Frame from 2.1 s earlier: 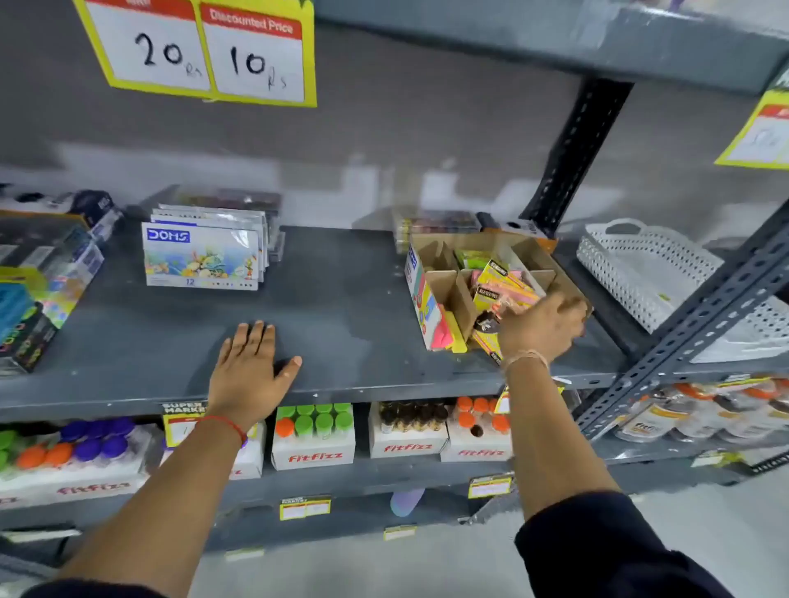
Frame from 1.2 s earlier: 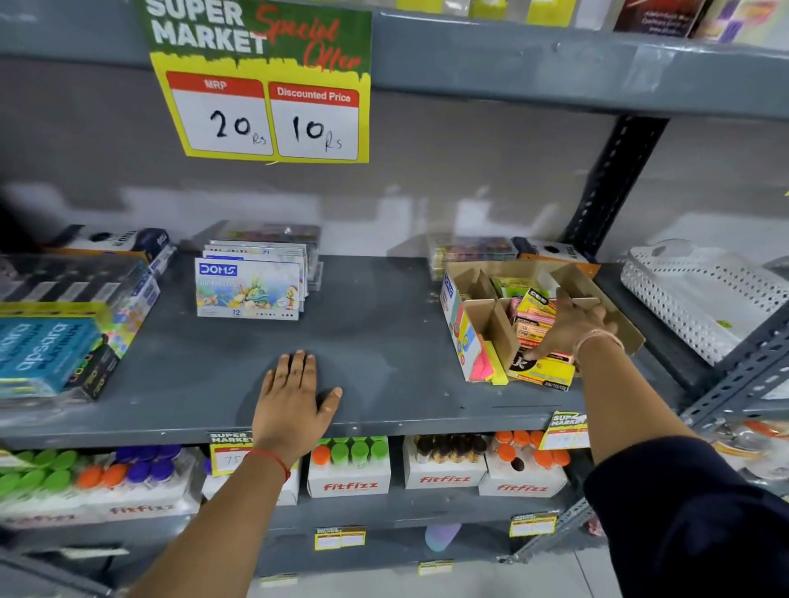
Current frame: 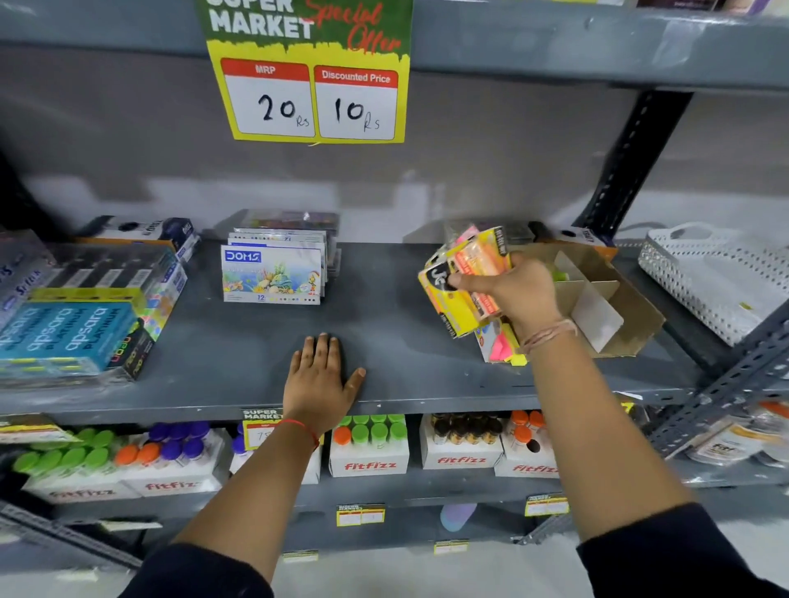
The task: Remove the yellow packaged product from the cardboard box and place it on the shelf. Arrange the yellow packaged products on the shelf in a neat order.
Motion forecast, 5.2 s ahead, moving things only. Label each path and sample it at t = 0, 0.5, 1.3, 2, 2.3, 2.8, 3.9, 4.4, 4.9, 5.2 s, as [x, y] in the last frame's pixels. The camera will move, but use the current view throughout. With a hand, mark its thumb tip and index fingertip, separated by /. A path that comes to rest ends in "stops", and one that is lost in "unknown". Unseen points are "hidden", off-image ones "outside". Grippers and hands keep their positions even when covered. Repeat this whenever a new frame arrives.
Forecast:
orange sticky-note pack with yellow label: [466, 279] [432, 336] [451, 332] [373, 305] [344, 327] [343, 300] [345, 320] stops
yellow sticky-note pack: hidden hidden hidden [443, 338] [443, 338] [443, 338] [443, 338] [434, 328] [399, 293] [401, 296]
left hand: [365, 363]/[331, 333] [363, 366]/[332, 332] [342, 361]/[326, 331] [326, 356]/[310, 330] stops
right hand: [440, 275]/[473, 279] [416, 341]/[429, 311] [456, 355]/[441, 306] [377, 331]/[377, 293] [347, 352]/[348, 322] [345, 297]/[348, 300] [400, 319]/[391, 274] [454, 368]/[441, 321] [410, 316]/[409, 288] [417, 308]/[407, 286]

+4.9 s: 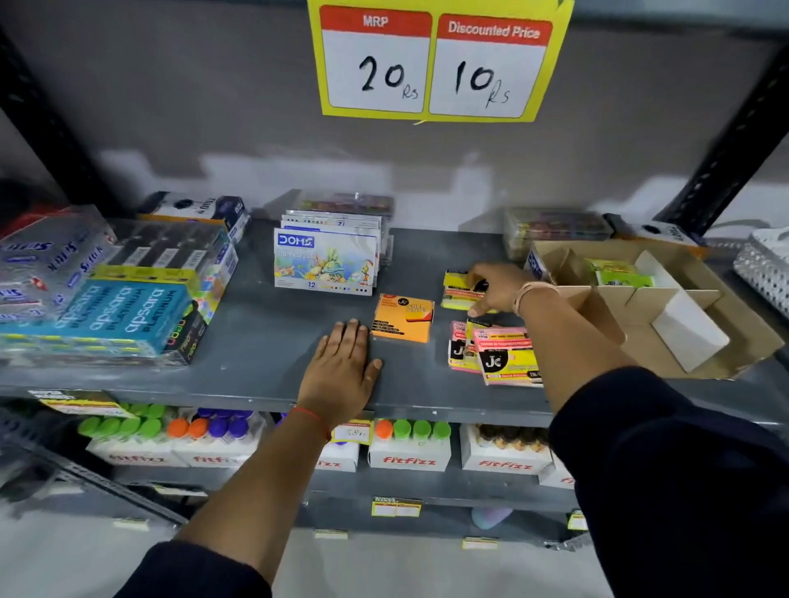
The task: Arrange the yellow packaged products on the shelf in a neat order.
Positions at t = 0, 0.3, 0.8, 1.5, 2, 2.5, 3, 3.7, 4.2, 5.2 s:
pink sticky-note pack with yellow label: [508, 358] [508, 358] [503, 349] [481, 265] [399, 370] [406, 359] stops
orange sticky-note pack with yellow label: hidden hidden hidden [516, 358] [516, 358] [511, 359] [499, 289] [420, 283] [404, 306] [404, 306]
yellow sticky-note pack: hidden hidden hidden hidden hidden hidden [496, 349] [496, 349] [496, 349] [400, 362]
left hand: [379, 356]/[363, 321] [379, 359]/[363, 320] [378, 362]/[363, 321] [378, 360]/[364, 320] [359, 352]/[360, 320] [359, 357]/[369, 322] [359, 350]/[363, 317] [359, 356]/[363, 316] [358, 357]/[369, 319] [357, 348]/[358, 317]
right hand: [469, 315]/[469, 283] [477, 306]/[466, 281] [511, 386]/[492, 323] [490, 270]/[469, 255] [395, 404]/[396, 358] [521, 398]/[495, 313] [513, 302]/[480, 282] [424, 313]/[430, 272] [449, 316]/[443, 279] [395, 386]/[390, 342]

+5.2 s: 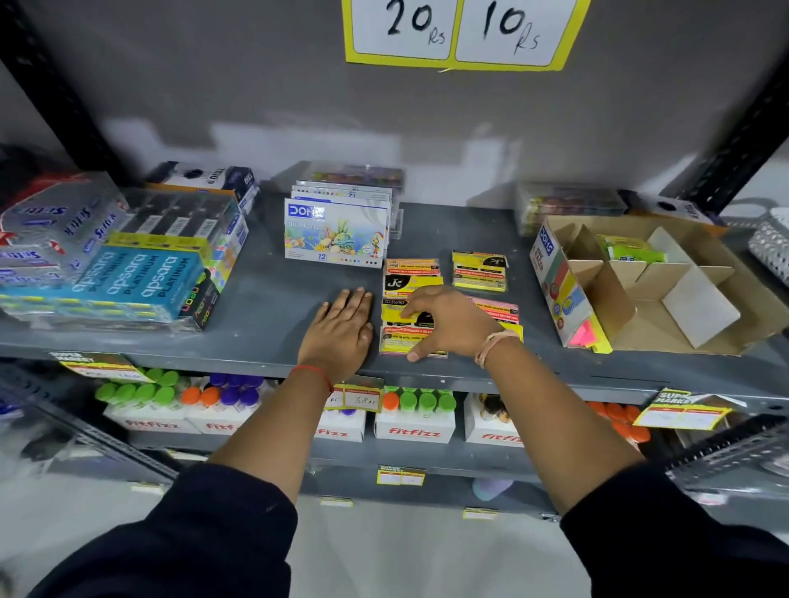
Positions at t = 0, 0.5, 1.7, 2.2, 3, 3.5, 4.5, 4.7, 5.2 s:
yellow sticky-note pack: [409, 333] [413, 327] [413, 327] [414, 328] [479, 267] stops
pink sticky-note pack with yellow label: [498, 317] [489, 327] [481, 322] [481, 329] [481, 329] [488, 321] [418, 325] [419, 324] [427, 326]
right hand: [405, 355]/[400, 313] [490, 355]/[489, 311] [491, 356]/[480, 323] [423, 347]/[420, 319] [493, 272]/[486, 269] [487, 350]/[473, 312] [425, 363]/[420, 315] [427, 357]/[423, 311] [435, 360]/[427, 311]

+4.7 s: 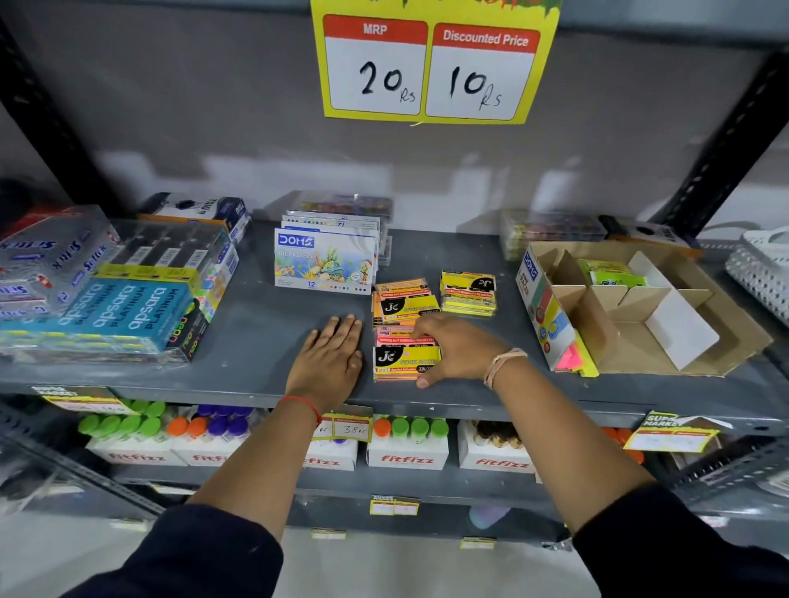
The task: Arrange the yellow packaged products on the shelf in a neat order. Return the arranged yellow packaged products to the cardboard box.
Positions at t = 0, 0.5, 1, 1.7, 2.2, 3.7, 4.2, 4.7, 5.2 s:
orange sticky-note pack with yellow label: [404, 301] [404, 301] [404, 301] [404, 301] [404, 301] [401, 305] [397, 311] [393, 306] [651, 272]
pink sticky-note pack with yellow label: [406, 353] [414, 355] [409, 361] [581, 277] [649, 332] [630, 343] stops
left hand: [358, 350]/[357, 316] [357, 350]/[358, 315] [357, 348]/[357, 314] [410, 361]/[389, 329] [408, 365]/[387, 331] [394, 365]/[374, 327] [393, 364]/[376, 327] [394, 363]/[377, 328] [407, 360]/[380, 328]
right hand: [415, 384]/[412, 338] [423, 387]/[415, 337] [421, 395]/[408, 337] [558, 306]/[591, 267] [608, 351]/[646, 336] [419, 322]/[412, 295] [398, 331]/[399, 293] [397, 326]/[410, 290] [626, 285]/[667, 284]

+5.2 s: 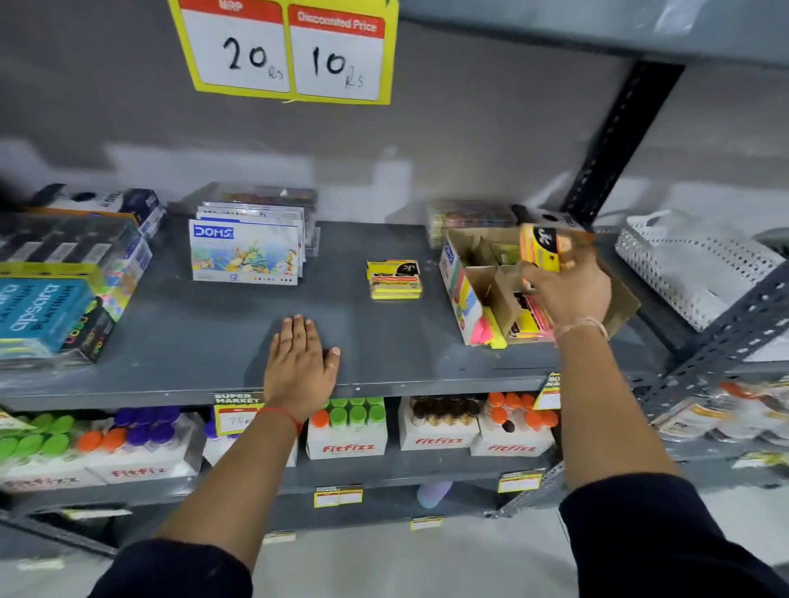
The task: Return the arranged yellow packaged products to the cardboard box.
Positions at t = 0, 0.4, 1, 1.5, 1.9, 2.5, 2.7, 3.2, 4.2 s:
orange sticky-note pack with yellow label: [542, 249] [531, 304] [537, 318] stops
yellow sticky-note pack: [393, 279] [393, 279] [393, 279] [388, 282] [388, 286] [556, 297] [535, 296] stops
right hand: [522, 261]/[557, 260] [514, 318]/[540, 316] [417, 241]/[432, 212] [406, 305]/[387, 272] [397, 310]/[393, 278] [523, 293]/[553, 283] [513, 315]/[543, 310] [519, 295]/[542, 305] [536, 311]/[539, 295]

